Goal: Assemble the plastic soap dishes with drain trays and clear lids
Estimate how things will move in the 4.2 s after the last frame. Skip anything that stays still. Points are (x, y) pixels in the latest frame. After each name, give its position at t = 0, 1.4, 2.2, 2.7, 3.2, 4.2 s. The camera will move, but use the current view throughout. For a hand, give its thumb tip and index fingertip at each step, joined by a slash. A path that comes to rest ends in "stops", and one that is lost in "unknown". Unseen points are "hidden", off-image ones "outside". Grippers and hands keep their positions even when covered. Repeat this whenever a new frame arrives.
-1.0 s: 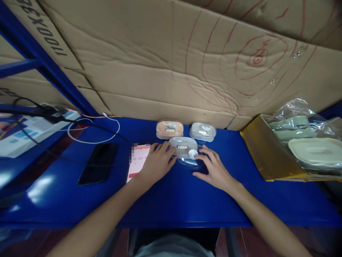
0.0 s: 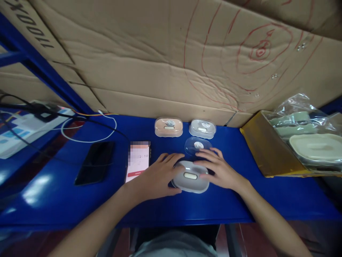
gray soap dish drain tray: (191, 177) (192, 196) (190, 198) (189, 200) (197, 168) (194, 162)
cream soap dish base: hidden (191, 165) (192, 165) (190, 165) (178, 164) hidden
left hand: (179, 187)/(183, 173) (183, 213)/(185, 195) (182, 172)/(186, 162) (182, 173)/(185, 161) (174, 169)/(185, 153) (183, 173)/(187, 153)
right hand: (199, 176)/(193, 164) (200, 216)/(192, 195) (204, 205)/(196, 176) (197, 229)/(186, 194) (204, 182)/(195, 164) (199, 174)/(193, 160)

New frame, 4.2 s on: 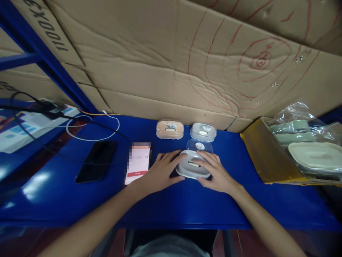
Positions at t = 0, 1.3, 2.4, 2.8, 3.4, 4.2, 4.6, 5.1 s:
gray soap dish drain tray: (193, 165) (190, 170) (188, 166) (188, 164) (203, 151) stops
clear soap dish lid: (200, 147) (201, 150) (188, 161) (188, 159) (204, 147) stops
peach soap dish drain tray: (170, 130) (170, 130) (170, 130) (170, 130) (174, 135) (181, 170) (178, 170) (180, 174)
clear soap dish lid: (170, 126) (170, 126) (170, 126) (170, 126) (174, 131) (183, 166) (174, 146) (173, 144)
left hand: (182, 176)/(187, 156) (183, 183)/(183, 168) (180, 174)/(185, 153) (180, 170)/(185, 150) (172, 142)/(175, 126) (179, 184)/(186, 159) (173, 158)/(173, 140) (172, 154)/(170, 137)
right hand: (198, 177)/(193, 163) (206, 164)/(207, 150) (199, 176)/(191, 165) (198, 174)/(192, 162) (211, 161)/(207, 150) (187, 180)/(181, 164) (185, 184)/(180, 174) (185, 189)/(180, 182)

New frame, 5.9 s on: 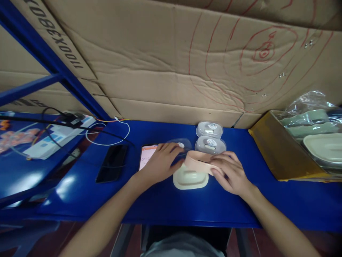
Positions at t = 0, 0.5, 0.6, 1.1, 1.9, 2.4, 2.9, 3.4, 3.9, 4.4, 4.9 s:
peach soap dish drain tray: (201, 162) (201, 184) (196, 193) (185, 194) (187, 197) (195, 169) (190, 169) (187, 169) (189, 169) stops
clear soap dish lid: (180, 146) (180, 146) (180, 146) (180, 146) (180, 146) (180, 146) (180, 146) (180, 146) (177, 138) (190, 164) (191, 166)
cream soap dish base: (190, 178) (193, 167) (190, 166) (188, 162) (187, 162) (176, 173) hidden hidden hidden hidden hidden
left hand: (182, 159)/(184, 152) (185, 182)/(188, 167) (185, 178)/(187, 164) (184, 172)/(185, 160) (182, 175)/(188, 158) (181, 184)/(191, 150) (180, 184)/(192, 155) (184, 187)/(191, 154) (178, 148)/(178, 130) (185, 176)/(189, 154) (186, 178)/(190, 160)
right hand: (213, 169)/(209, 166) (214, 189)/(208, 188) (208, 200)/(202, 198) (189, 215)/(189, 204) (195, 218)/(182, 194) (199, 185)/(194, 169) (197, 182)/(187, 174) (195, 182)/(188, 169) (195, 180)/(190, 162) (199, 179)/(195, 157) (199, 179)/(192, 164)

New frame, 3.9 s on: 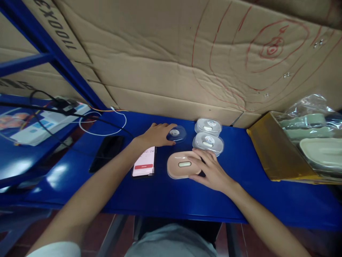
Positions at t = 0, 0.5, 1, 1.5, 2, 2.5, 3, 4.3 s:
gray soap dish drain tray: (208, 144) (208, 144) (208, 144) (208, 144) (209, 146) (199, 153) (200, 154) (192, 163)
clear soap dish lid: (208, 141) (208, 141) (208, 141) (208, 141) (209, 142) (200, 149) (199, 149) (204, 143)
peach soap dish drain tray: (184, 165) (184, 164) (184, 165) (184, 164) (178, 145) (175, 126) stops
clear soap dish lid: (174, 133) (186, 159) (186, 162) (184, 161) (179, 142) (176, 122) stops
left hand: (175, 143)/(176, 125) (180, 171)/(185, 150) (181, 173)/(186, 156) (178, 175)/(183, 160) (173, 152)/(178, 142) (190, 153)/(193, 136) (189, 159)/(194, 142) (191, 174)/(197, 153)
right hand: (190, 176)/(186, 158) (194, 175)/(191, 153) (194, 175)/(188, 160) (193, 174)/(187, 160) (206, 156)/(204, 141) (203, 165)/(197, 150) (203, 160)/(200, 148) (196, 176)/(192, 163)

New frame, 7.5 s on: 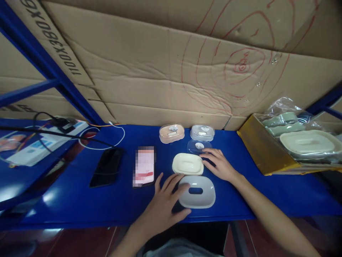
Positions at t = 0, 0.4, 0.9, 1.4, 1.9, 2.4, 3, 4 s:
gray soap dish drain tray: (196, 192) (195, 192) (195, 193) (196, 193) (189, 174) (187, 168) (187, 167) (190, 172)
clear soap dish lid: (199, 147) (199, 147) (199, 147) (199, 147) (199, 147) (199, 147) (199, 147) (189, 165)
left hand: (184, 206)/(190, 188) (184, 208)/(188, 186) (185, 208)/(188, 181) (186, 211)/(191, 183) (181, 187)/(179, 172) (179, 177)/(181, 162) (178, 177)/(182, 171) (179, 180)/(182, 161)
right hand: (204, 162)/(200, 157) (204, 169)/(194, 167) (203, 176)/(199, 171) (205, 172)/(199, 167) (207, 165)/(197, 159) (199, 181)/(193, 163) (200, 174)/(193, 161) (200, 174)/(193, 161)

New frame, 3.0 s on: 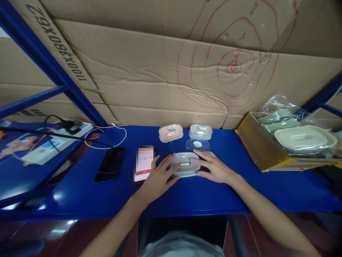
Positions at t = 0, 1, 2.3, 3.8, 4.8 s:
gray soap dish drain tray: (185, 164) (187, 169) (187, 170) (189, 157) (208, 147)
clear soap dish lid: (198, 146) (187, 162) (187, 165) (189, 153) (208, 143)
peach soap dish drain tray: (171, 133) (171, 133) (171, 133) (172, 135) (179, 162)
clear soap dish lid: (171, 130) (171, 130) (171, 130) (171, 131) (183, 190)
left hand: (176, 174)/(180, 168) (177, 177)/(179, 158) (177, 180)/(181, 159) (169, 141)/(168, 133) (178, 207)/(182, 184)
right hand: (197, 171)/(190, 159) (197, 171)/(190, 158) (195, 182)/(187, 164) (198, 165)/(193, 151) (195, 171)/(188, 159)

